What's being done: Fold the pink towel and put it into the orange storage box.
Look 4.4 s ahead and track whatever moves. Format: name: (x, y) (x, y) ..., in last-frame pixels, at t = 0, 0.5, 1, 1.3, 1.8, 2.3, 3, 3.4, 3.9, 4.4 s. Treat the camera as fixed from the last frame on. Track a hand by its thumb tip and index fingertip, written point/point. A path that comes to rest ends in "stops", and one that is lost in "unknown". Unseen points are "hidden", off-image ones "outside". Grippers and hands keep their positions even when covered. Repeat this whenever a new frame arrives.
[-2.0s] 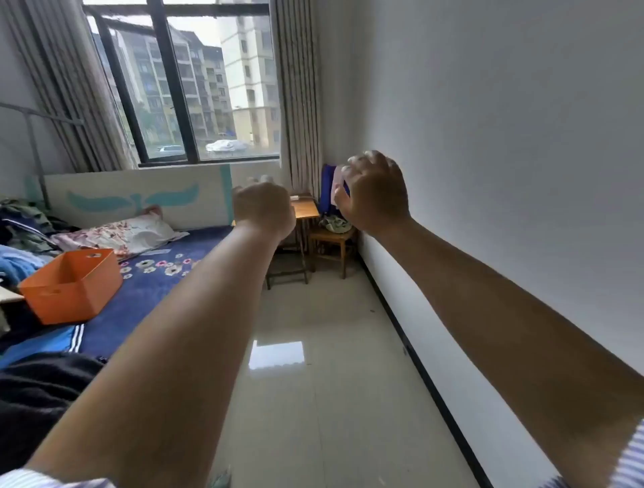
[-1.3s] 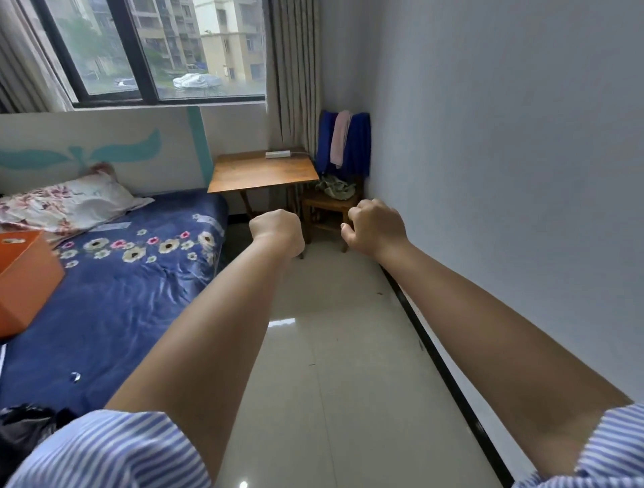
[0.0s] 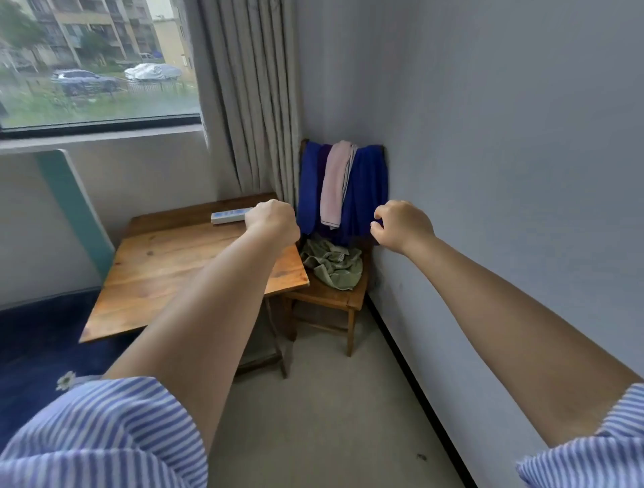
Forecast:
pink towel with striped border: (336, 182) (336, 182) (336, 182) (336, 182) (341, 172) (328, 139) (181, 174) (143, 223) (171, 259) (188, 278)
left hand: (284, 225)/(283, 228) (319, 163)/(316, 166) (322, 148)/(321, 153) (330, 147)/(328, 154) (333, 148)/(334, 149) (313, 110)/(316, 110) (139, 134)/(143, 139) (75, 182)/(78, 188) (137, 230)/(139, 236) (174, 267)/(176, 273)
right hand: (375, 216)/(378, 215) (370, 151)/(373, 155) (357, 145)/(359, 152) (350, 146)/(352, 145) (357, 148)/(356, 152) (335, 100)/(333, 102) (191, 125)/(190, 124) (158, 156)/(157, 157) (195, 208)/(196, 212) (216, 249)/(219, 252)

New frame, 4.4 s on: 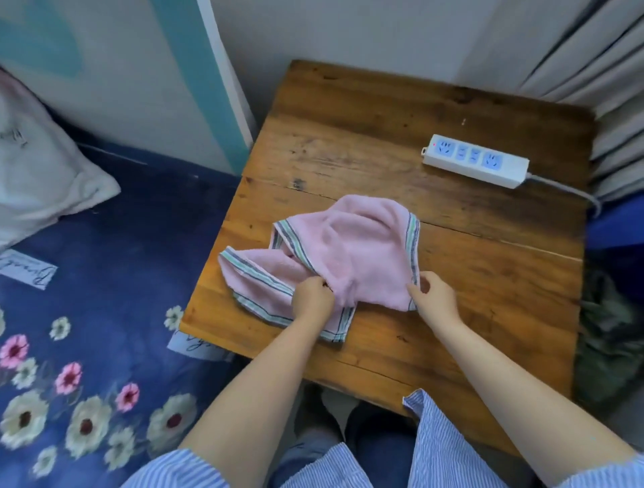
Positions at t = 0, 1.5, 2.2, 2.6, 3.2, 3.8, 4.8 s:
pink towel with striped border: (337, 262) (337, 216) (357, 86) (343, 224) (335, 287) (332, 292) (322, 291)
left hand: (323, 286)/(324, 289) (206, 90)/(217, 99) (209, 56)/(200, 80) unknown
right hand: (410, 281)/(410, 279) (509, 125)/(495, 138) (507, 38)/(498, 54) (423, 281)/(422, 296) (405, 377)/(408, 385) (411, 226)/(410, 219) (390, 206)/(389, 202)

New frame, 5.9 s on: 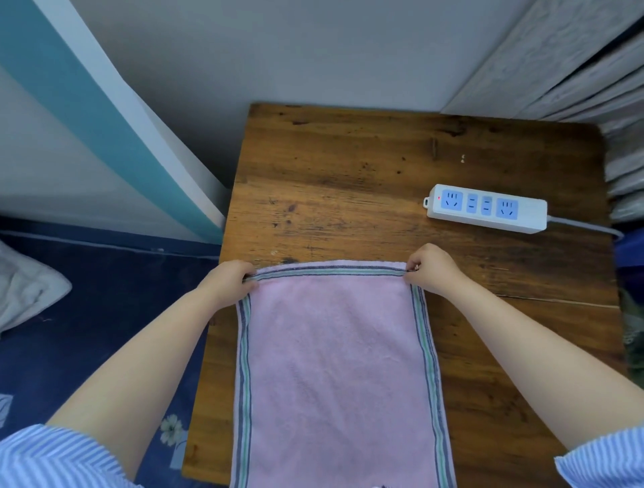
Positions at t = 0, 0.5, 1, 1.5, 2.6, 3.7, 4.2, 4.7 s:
pink towel with striped border: (339, 377) (338, 377) (338, 374) (338, 389) (358, 246) (336, 259) (333, 316) (333, 327)
left hand: (259, 280)/(259, 281) (257, 275)/(249, 276) (254, 271)/(244, 285) (255, 294)/(241, 285) (164, 245)/(170, 220) (209, 348)/(229, 330) (213, 423)/(231, 404) (247, 402)/(252, 389)
right hand: (403, 272)/(404, 271) (398, 275)/(394, 265) (398, 282)/(398, 279) (417, 284)/(425, 281) outside/(616, 199) (468, 348)/(451, 332) (471, 479)/(450, 461) (403, 409)/(412, 406)

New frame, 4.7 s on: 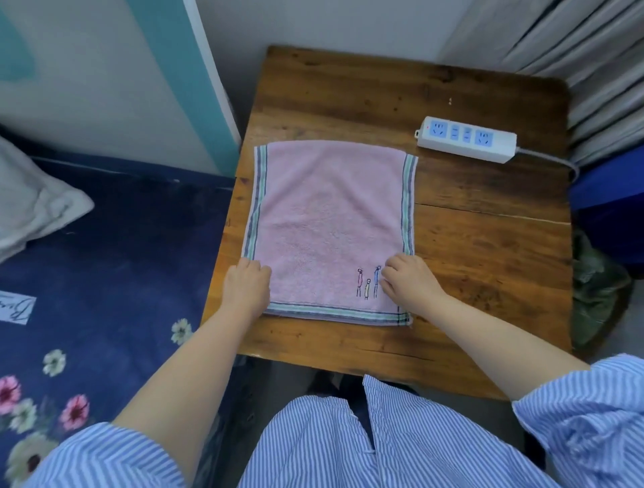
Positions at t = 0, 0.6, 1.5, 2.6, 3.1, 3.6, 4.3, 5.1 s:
pink towel with striped border: (331, 231) (331, 231) (331, 231) (330, 233) (330, 254) (330, 269) (330, 275) (331, 276)
left hand: (259, 276)/(263, 271) (319, 206)/(309, 183) (313, 172)/(311, 148) (276, 154)/(271, 154) (244, 240)/(255, 236) (219, 299)/(234, 298) (219, 316)/(234, 314) (312, 254)/(308, 226)
right hand: (388, 286)/(396, 285) (345, 223)/(343, 194) (330, 174)/(333, 149) (412, 157)/(412, 159) (427, 245)/(421, 243) (428, 310)/(419, 306) (427, 342)/(416, 335) (328, 256)/(331, 230)

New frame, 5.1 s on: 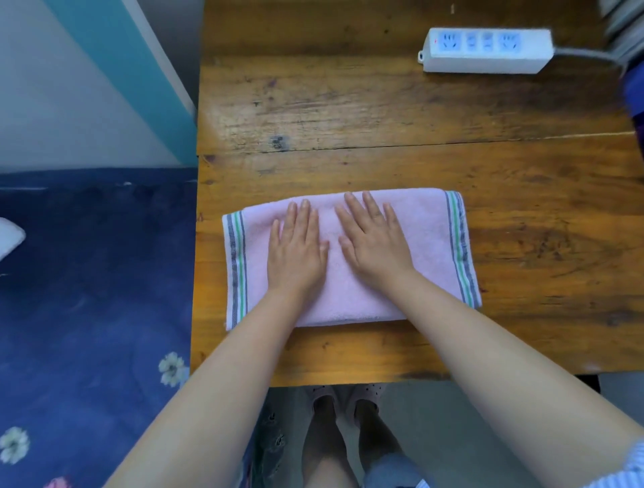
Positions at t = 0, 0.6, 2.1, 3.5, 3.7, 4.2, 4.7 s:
pink towel with striped border: (349, 258) (349, 258) (310, 251) (286, 261) stops
left hand: (319, 235)/(306, 198) (275, 235)/(252, 198) (249, 226)/(269, 230) (258, 270)/(254, 238) (281, 288)/(269, 242) (259, 287)/(258, 240) (306, 327)/(288, 280)
right hand: (341, 233)/(337, 198) (431, 228)/(449, 196) (334, 273)/(325, 272) (320, 245)/(309, 227) (297, 233)/(285, 205) (350, 272)/(346, 234) (351, 306)/(339, 294)

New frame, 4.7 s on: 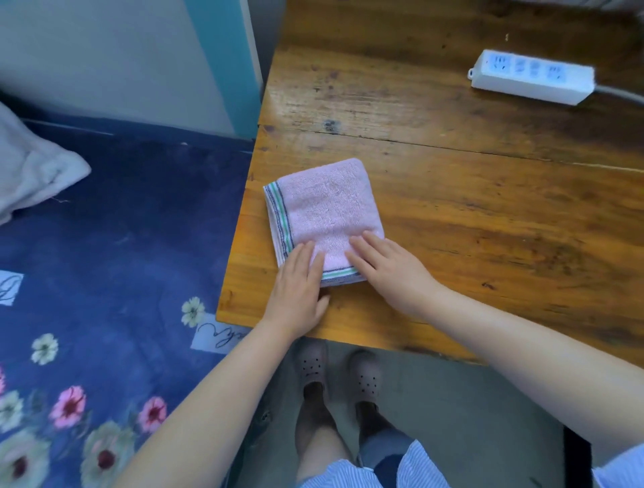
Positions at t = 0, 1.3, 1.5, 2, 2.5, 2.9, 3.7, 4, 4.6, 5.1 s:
pink towel with striped border: (325, 221) (233, 339) (115, 437) outside outside outside outside outside outside outside
left hand: (326, 289)/(318, 245) (174, 352)/(174, 326) (36, 467)/(27, 432) outside outside outside outside outside outside outside
right hand: (371, 275)/(362, 265) (287, 326)/(260, 297) (163, 383)/(135, 365) outside outside outside outside outside outside outside

